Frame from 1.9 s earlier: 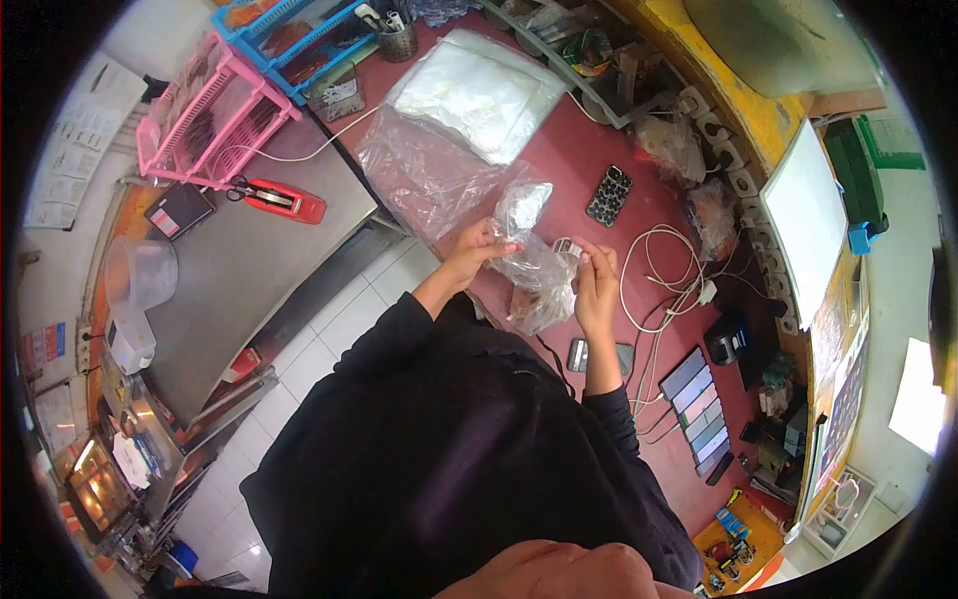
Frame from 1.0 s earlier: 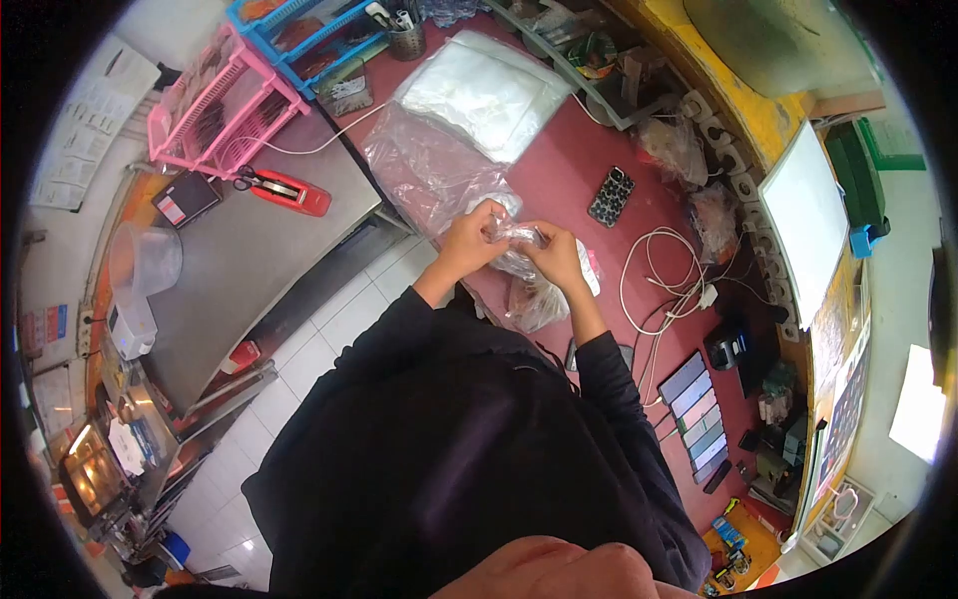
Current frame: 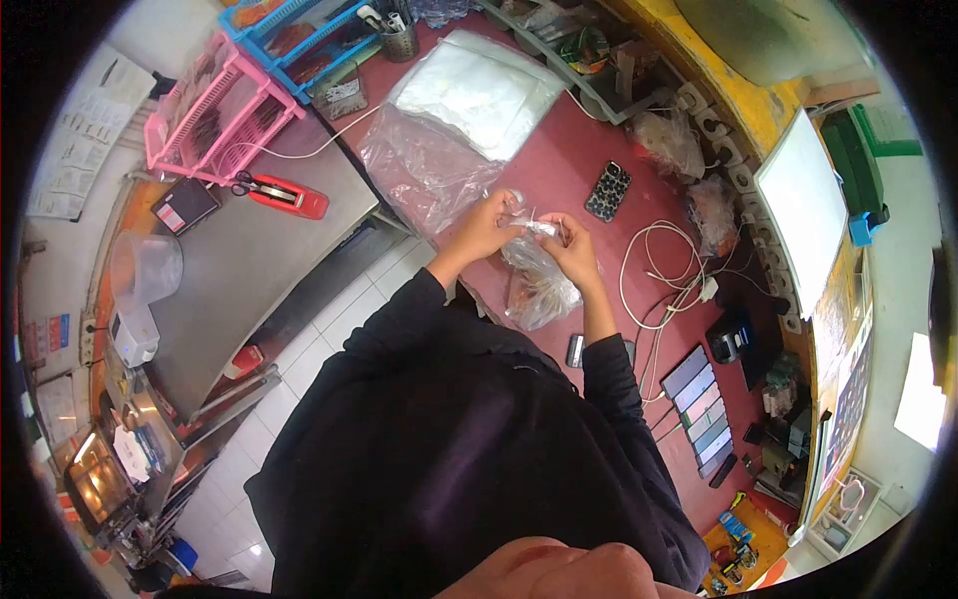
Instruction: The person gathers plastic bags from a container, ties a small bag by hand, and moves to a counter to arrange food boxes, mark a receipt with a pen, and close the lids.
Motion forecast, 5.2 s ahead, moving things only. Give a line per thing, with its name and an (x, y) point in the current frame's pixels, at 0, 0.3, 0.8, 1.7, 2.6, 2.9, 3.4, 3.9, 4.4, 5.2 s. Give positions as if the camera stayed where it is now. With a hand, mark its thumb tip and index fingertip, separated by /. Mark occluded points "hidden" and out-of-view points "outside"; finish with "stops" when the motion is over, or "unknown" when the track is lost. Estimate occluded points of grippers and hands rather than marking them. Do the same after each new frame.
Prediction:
clear plastic bag with food: (536, 274) (537, 273) (535, 271) (533, 269) (529, 270) (524, 269) (509, 267) (506, 278) stops
left hand: (525, 229)/(514, 205) (522, 228)/(513, 206) (516, 216)/(501, 199) (503, 221)/(484, 202) (494, 223)/(492, 199) (478, 225)/(490, 203) (464, 235)/(475, 218) (486, 242)/(483, 240) (480, 236)/(488, 224) (498, 252)/(496, 243)
right hand: (536, 233)/(541, 221) (543, 230)/(544, 219) (545, 225)/(543, 208) (558, 222)/(556, 198) (574, 208)/(583, 194) (516, 213)/(516, 197) (508, 220)/(512, 212) (508, 231)/(510, 222) (515, 230)/(516, 222) (519, 238)/(523, 229)

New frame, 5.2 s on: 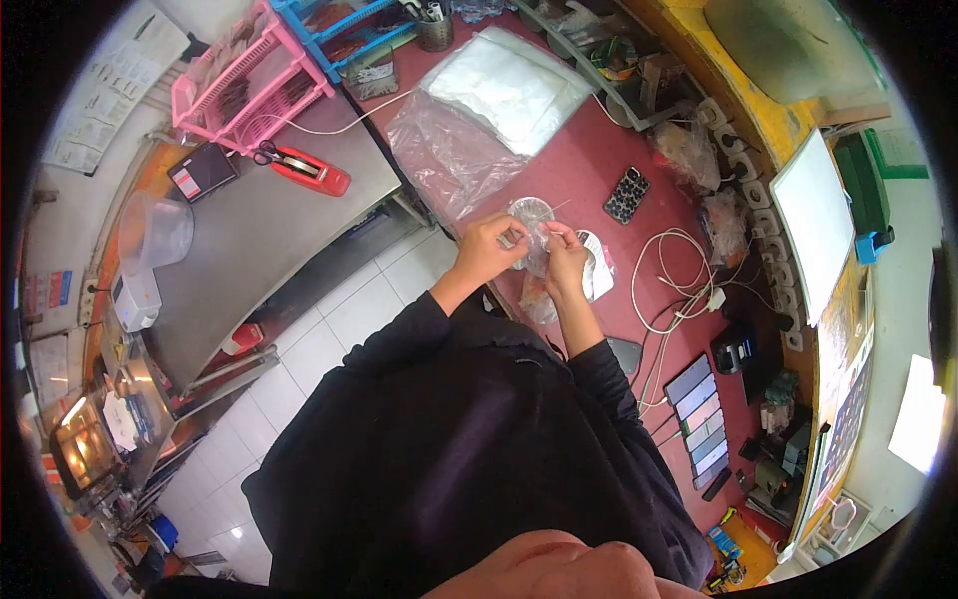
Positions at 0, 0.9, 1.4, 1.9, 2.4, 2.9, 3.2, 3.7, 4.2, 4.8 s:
left hand: (524, 235)/(524, 226) (526, 240)/(529, 226) (518, 243)/(514, 239) (521, 256)/(533, 245) (533, 242)/(537, 239) (537, 230)/(538, 240) (535, 227)/(538, 236) (533, 224)/(532, 225) (539, 229)/(540, 224) (528, 236)/(525, 227)
right hand: (543, 226)/(547, 219) (548, 233)/(547, 223) (540, 226)/(539, 220) (543, 228)/(536, 220) (543, 230)/(535, 222) (546, 230)/(548, 222) (545, 231)/(545, 220) (546, 233)/(546, 223) (552, 230)/(548, 229) (583, 217)/(577, 218)

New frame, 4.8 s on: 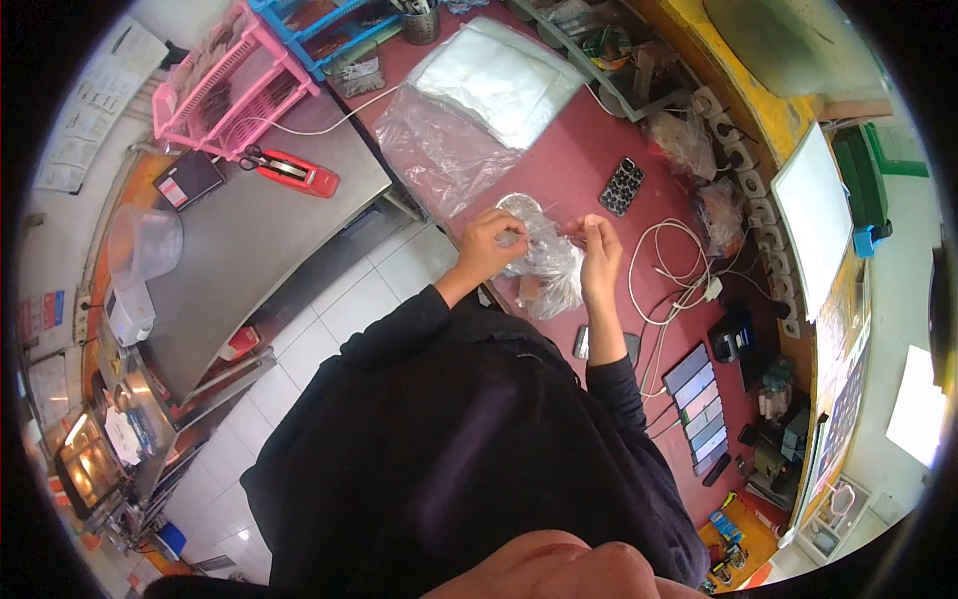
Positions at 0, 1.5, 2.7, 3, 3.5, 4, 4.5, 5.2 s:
clear plastic bag with food: (546, 270) (602, 265) hidden hidden hidden hidden hidden (565, 284)
small carton of fried snacks: hidden hidden hidden (108, 391) (108, 391) (108, 391) (108, 391) (124, 412)
paper receipt: hidden hidden hidden hidden (146, 471) (142, 469) (137, 459) (115, 424)
left hand: (525, 236)/(522, 228) (590, 279)/(583, 211) (376, 533)/(378, 532) (316, 517)/(317, 516) (249, 524)/(251, 522) (147, 470)/(145, 470) (141, 460)/(139, 458) (119, 419)/(121, 418)
right hand: (581, 216)/(574, 217) (626, 285)/(638, 258) (356, 453)/(349, 446) (350, 431)/(351, 424) (156, 448)/(156, 442) (121, 421)/(118, 413) (128, 409)/(128, 405) (148, 421)/(148, 416)

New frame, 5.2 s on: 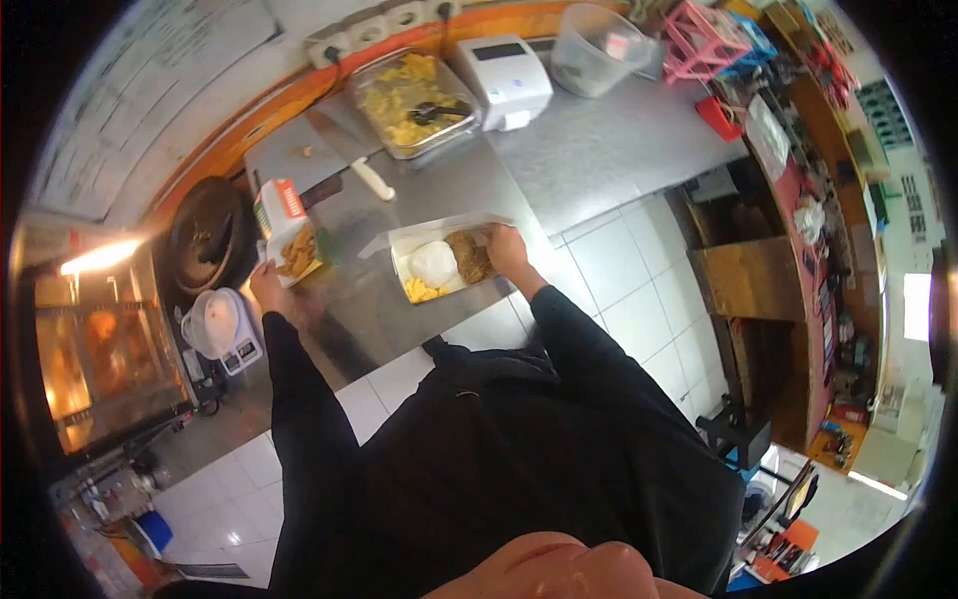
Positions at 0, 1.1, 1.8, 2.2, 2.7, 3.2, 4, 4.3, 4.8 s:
orange katsu meal box: (445, 262) (625, 169) (622, 163) (614, 168) stops
small carton of fried snacks: (293, 244) (528, 189) (541, 203) stops
paper receipt: (265, 255) (570, 170) (703, 69) (722, 57) (694, 61) (689, 83) (697, 68) (718, 63) (669, 61)
green sauce packet: hidden hidden hidden hidden hidden (540, 73) (580, 162) (579, 168) (580, 174)
left hand: (273, 255)/(272, 256) (573, 173)/(566, 175) (711, 94)/(694, 54) (731, 84)/(712, 42) (691, 92)/(660, 53) (683, 115)/(650, 80) (695, 95)/(668, 58) (723, 89)/(700, 48) (677, 87)/(653, 59)
right hand: (491, 230)/(487, 225) (683, 154)/(681, 151) (677, 127)/(680, 130) (681, 95)/(685, 98) (588, 50)/(583, 48) (599, 52)/(590, 44) (644, 114)/(638, 116) (638, 128)/(632, 123) (685, 95)/(686, 92)

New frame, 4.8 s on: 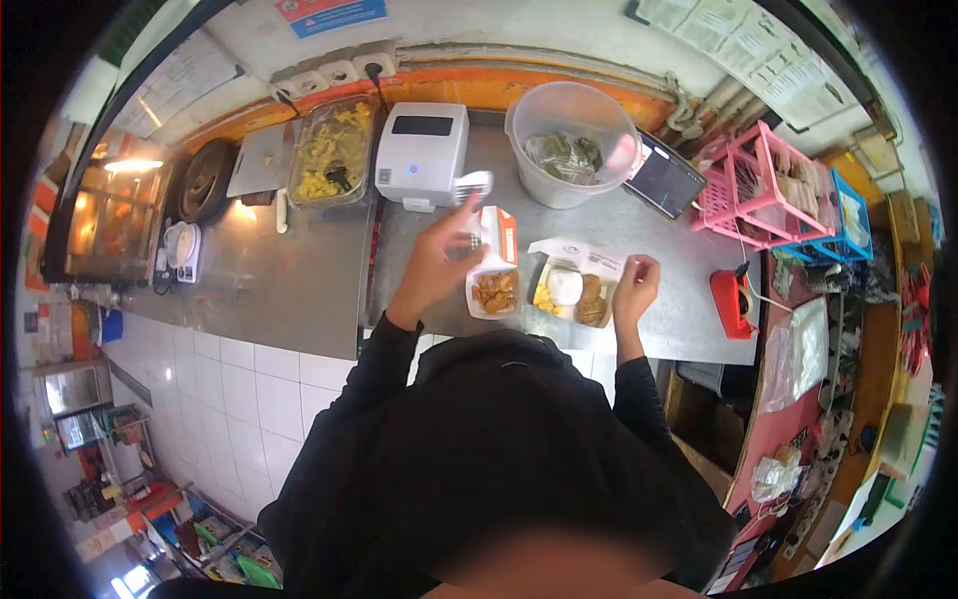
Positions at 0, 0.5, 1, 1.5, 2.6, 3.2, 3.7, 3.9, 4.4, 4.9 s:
paper receipt: (470, 207) (487, 268) (530, 266) (498, 265) (610, 246) (585, 233) (522, 237) (517, 246) (500, 249) (500, 241)
black pen: (742, 273) (742, 273) hidden hidden (762, 261) (622, 298) (644, 310) (626, 306) (593, 311) (609, 313)
dark sauce sachet: hidden hidden hidden (777, 230) (619, 308) stops
left hand: (487, 249)/(476, 194) (501, 273)/(499, 263) (540, 271)/(533, 263) (512, 269)/(500, 250) (608, 260)/(604, 208) (604, 216)/(628, 181) (486, 176)/(577, 160) (481, 188)/(577, 175) (460, 191)/(555, 176) (463, 182)/(554, 167)
right hand: (624, 257)/(630, 253) (638, 281)/(672, 268) (758, 200)/(763, 197) (772, 231)/(779, 232) (760, 258)/(756, 252) (586, 280)/(580, 282) (688, 313)/(616, 285) (576, 290)/(590, 271) (543, 284)/(555, 275) (552, 294)/(563, 287)

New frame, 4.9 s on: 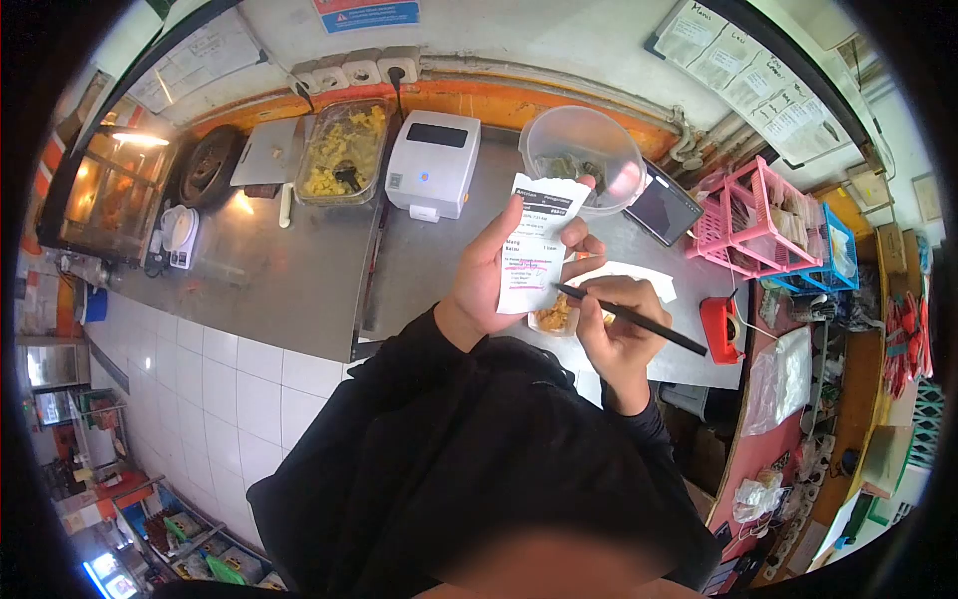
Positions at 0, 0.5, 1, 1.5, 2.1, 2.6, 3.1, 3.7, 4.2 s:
orange katsu meal box: (624, 297) (624, 297) (624, 297) (624, 297) (624, 297) (607, 313) (605, 336) (608, 340) (610, 342)
small carton of fried snacks: (554, 313) (554, 313) (554, 313) (554, 313) (554, 313) (540, 281) (532, 270) stops
paper receipt: (536, 244) (630, 244) (729, 256) (725, 269) (646, 288) (688, 305) stops
black pen: (630, 317) (745, 324) (735, 296) (735, 301) (739, 295) stops
left hand: (510, 185)/(588, 182) (614, 186)/(666, 197) (718, 209)/(744, 224) (712, 223)/(739, 234) (638, 269)/(652, 274) (582, 325)/(568, 315) (585, 309)/(577, 309) (592, 333)/(583, 315) (596, 308)/(590, 321)
right hand: (577, 298)/(588, 292) (724, 294)/(728, 296) (737, 294)/(735, 301) (731, 303)/(736, 303) (641, 307)/(640, 314) (683, 307)/(691, 312) (646, 331)/(643, 336) (630, 351)/(643, 334) (652, 341)/(641, 343)

